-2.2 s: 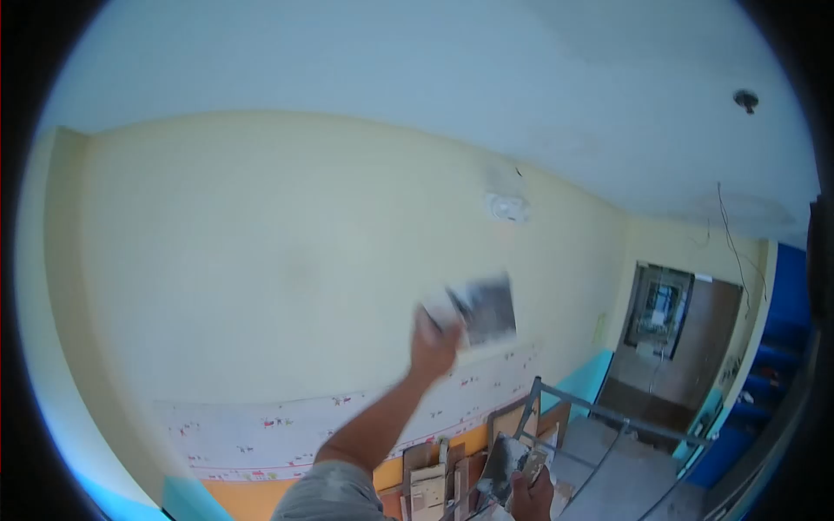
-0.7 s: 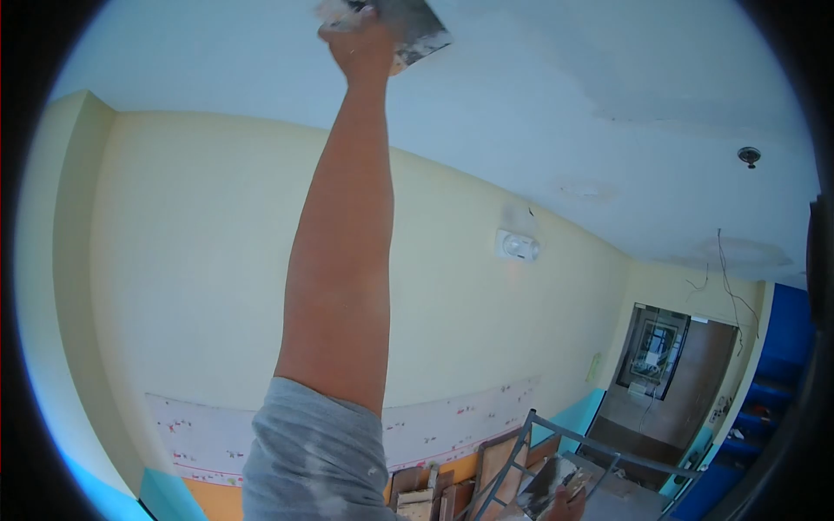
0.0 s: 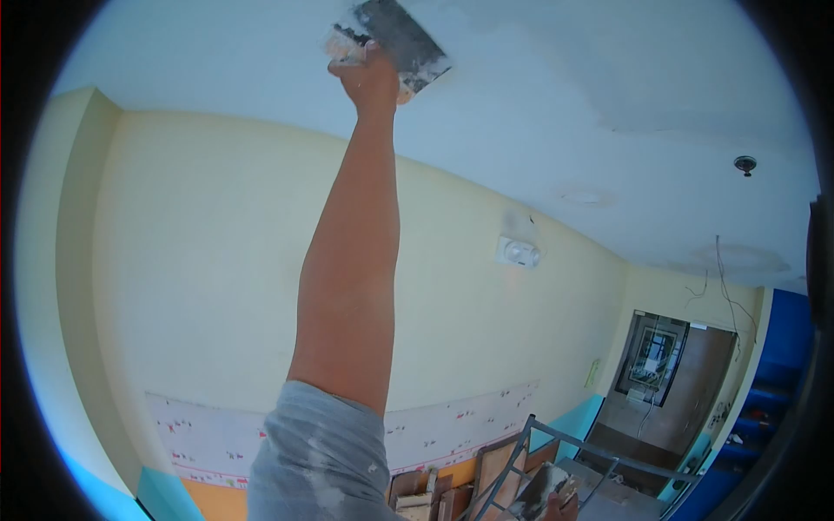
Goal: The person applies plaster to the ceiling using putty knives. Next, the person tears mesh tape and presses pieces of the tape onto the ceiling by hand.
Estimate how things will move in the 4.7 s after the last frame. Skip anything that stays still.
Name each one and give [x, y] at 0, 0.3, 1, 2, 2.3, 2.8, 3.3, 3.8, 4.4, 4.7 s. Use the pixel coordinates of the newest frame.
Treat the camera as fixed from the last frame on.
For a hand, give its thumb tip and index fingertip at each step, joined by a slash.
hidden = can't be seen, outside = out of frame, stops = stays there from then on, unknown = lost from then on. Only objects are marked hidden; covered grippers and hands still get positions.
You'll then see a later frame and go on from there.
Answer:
wide putty knife with pale orange wooden handle: [394, 47] [438, 25] [370, 91] outside outside outside [470, 502] outside outside outside
wide putty knife with dark blade and plaster-caked handle: [543, 491] [544, 492] [546, 515] outside outside hidden outside outside outside outside
left hand: [377, 40]/[346, 57] [419, 4]/[373, 11] [350, 87]/[327, 107] outside outside/[405, 517] outside/[398, 516] [478, 498]/[468, 492] [543, 515]/[535, 520] outside outside
right hand: [552, 494]/[563, 486] [550, 499]/[563, 491] [556, 516]/[564, 512] unknown

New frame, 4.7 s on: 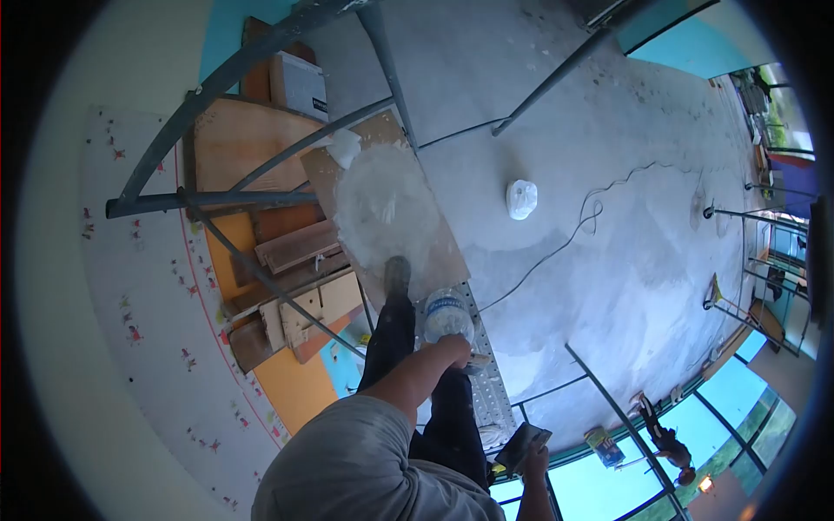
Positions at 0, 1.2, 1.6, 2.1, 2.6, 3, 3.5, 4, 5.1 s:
wide putty knife with pale orange wooden handle: [474, 358] [392, 139] [353, 160] [591, 268] [699, 381] [694, 316] [648, 256] [236, 237] [202, 297]
wide putty knife with dark blade and plaster-caked handle: [523, 447] [515, 410] [515, 348] [634, 395] [645, 464] [648, 394] [631, 363] [441, 329] [331, 319]
large clear plastic water bottle: [447, 319] [386, 174] hidden hidden hidden hidden hidden hidden hidden
left hand: [458, 363]/[458, 358] [387, 149]/[378, 144] [356, 196]/[358, 183] [583, 374]/[594, 314] [632, 424]/[659, 419] [650, 369]/[669, 342] [604, 330]/[618, 293] [313, 317]/[294, 268] [241, 334]/[237, 296]
right hand: [532, 442]/[534, 444] [537, 410]/[521, 401] [497, 373]/[510, 361] [566, 455]/[595, 415] [615, 499]/[622, 470] [492, 479]/[527, 468] unknown

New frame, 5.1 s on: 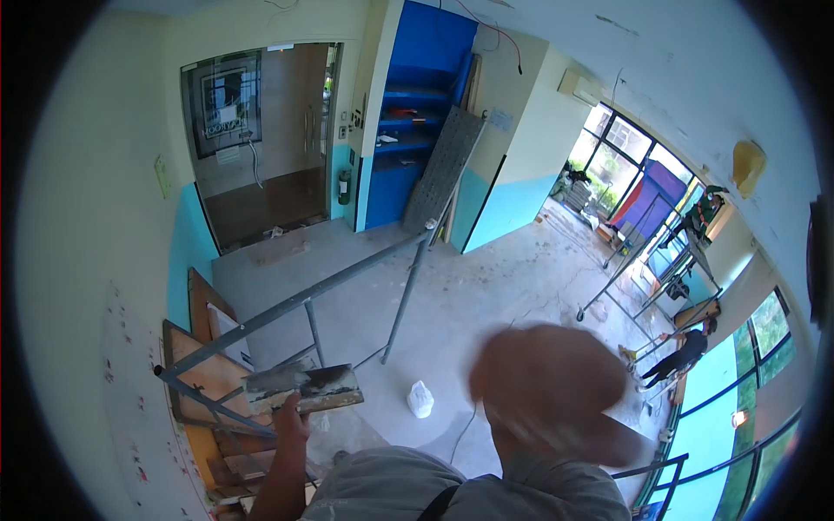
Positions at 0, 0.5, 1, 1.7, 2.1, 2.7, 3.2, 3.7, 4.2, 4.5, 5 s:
wide putty knife with pale orange wooden handle: [274, 387] [329, 371] [327, 433] [317, 432] [322, 436] [333, 420] [387, 387] [401, 395] [338, 377] [298, 367] [330, 357]
wide putty knife with dark blade and plaster-caked handle: [328, 388] [383, 381] [415, 447] [434, 477] [436, 473] [385, 437] [433, 388] [465, 382] [397, 397] [396, 369] [397, 347]
left hand: [294, 396]/[287, 391] [355, 394]/[345, 384] [323, 432]/[318, 429] [322, 437]/[321, 433] [328, 440]/[328, 437] [335, 427]/[333, 420] [388, 411]/[394, 393] [399, 407]/[393, 392] [325, 356]/[335, 354] [297, 373]/[289, 355] [315, 380]/[335, 369]
right hand: [526, 388]/[499, 411] [395, 395]/[388, 406] [417, 446]/[424, 444] [444, 460]/[440, 473] [444, 457]/[443, 470] [402, 426]/[393, 434] [458, 376]/[440, 380] [493, 371]/[475, 374] [424, 371]/[406, 380] [413, 348]/[393, 353] [408, 319]/[399, 325]

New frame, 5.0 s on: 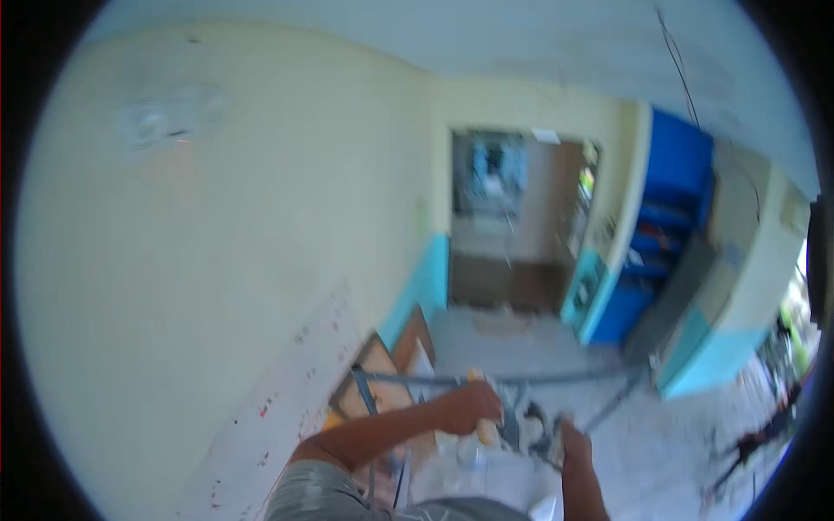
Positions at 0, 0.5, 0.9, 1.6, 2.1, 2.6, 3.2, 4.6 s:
wide putty knife with pale orange wooden handle: [495, 410] [258, 58] outside outside [590, 396] [405, 13] outside [562, 379]
wide putty knife with dark blade and plaster-caked handle: [543, 434] [555, 415] [565, 429] [591, 450] [609, 427] [641, 404] [652, 407] [634, 386]
left hand: [475, 419]/[493, 419] [270, 103]/[259, 84] unknown
right hand: [563, 417]/[555, 419] [574, 412]/[565, 411] [582, 431]/[573, 430] [609, 441]/[599, 435] [629, 410]/[613, 408] [663, 399]/[649, 388] [672, 409]/[664, 396] [654, 384]/[651, 374]

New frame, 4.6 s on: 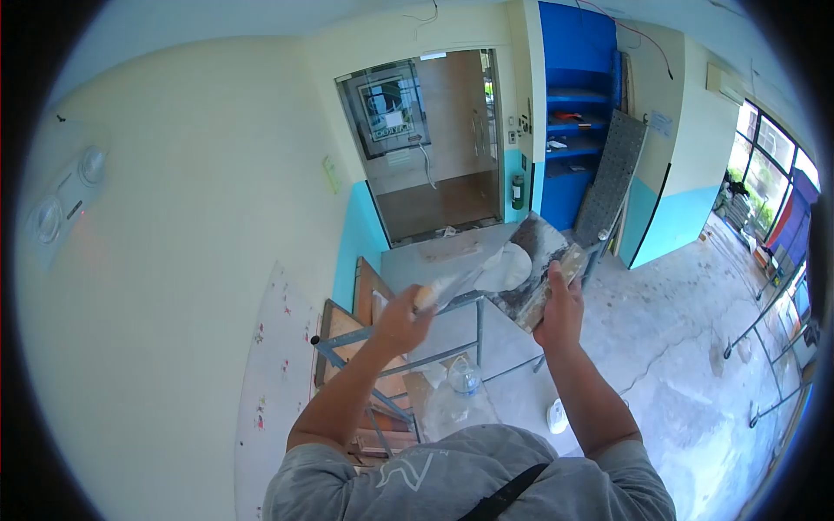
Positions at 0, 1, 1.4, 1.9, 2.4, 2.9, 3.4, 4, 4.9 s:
wide putty knife with pale orange wooden handle: [453, 281] hidden hidden hidden [400, 333] [411, 299] [397, 325] outside hidden
wide putty knife with dark blade and plaster-caked handle: [534, 271] [547, 259] [533, 257] [502, 276] [459, 318] [496, 303] [506, 296] [538, 236] [626, 276]
right hand: [556, 264]/[553, 254] [563, 262]/[570, 252] [550, 255]/[559, 246] [525, 267]/[514, 261] [470, 294]/[453, 296] [520, 287]/[513, 282] [522, 292]/[525, 276] [562, 215]/[552, 205] [656, 265]/[645, 268]

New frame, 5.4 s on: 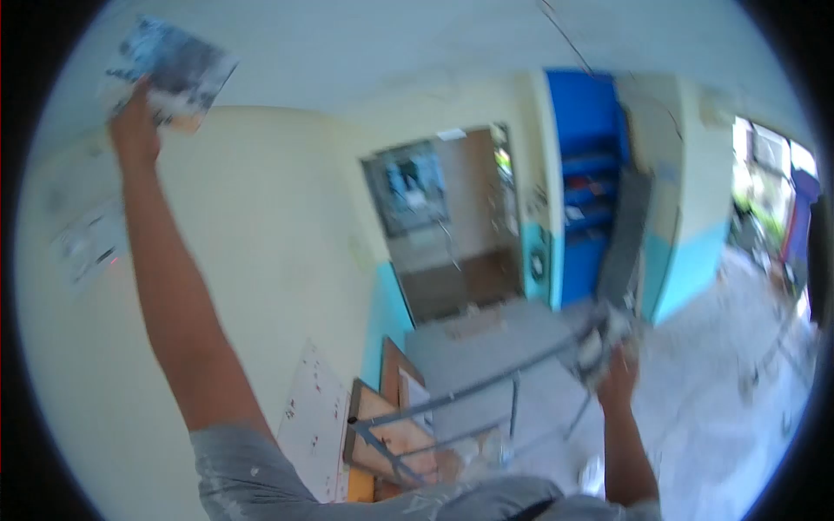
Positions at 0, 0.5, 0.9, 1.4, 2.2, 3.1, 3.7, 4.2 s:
wide putty knife with pale orange wooden handle: [172, 73] [494, 350] [318, 173] [144, 41] [254, 130] [507, 412] [513, 418] [168, 248]
wide putty knife with dark blade and plaster-caked handle: [602, 344] [565, 336] [572, 347] [616, 342] [600, 382] [569, 403] [566, 407] [539, 413]
left hand: [148, 83]/[153, 86] [486, 353]/[467, 329] [299, 187]/[279, 189] [122, 59]/[123, 67] [223, 132]/[235, 131] [507, 430]/[500, 415] [512, 448]/[520, 430] [170, 274]/[148, 273]
right hand: [613, 350]/[615, 341] [571, 338]/[582, 324] [587, 343]/[593, 322] [624, 339]/[631, 326] [623, 371]/[615, 363] [591, 390]/[584, 387] [571, 407]/[577, 392] [551, 395]/[545, 392]

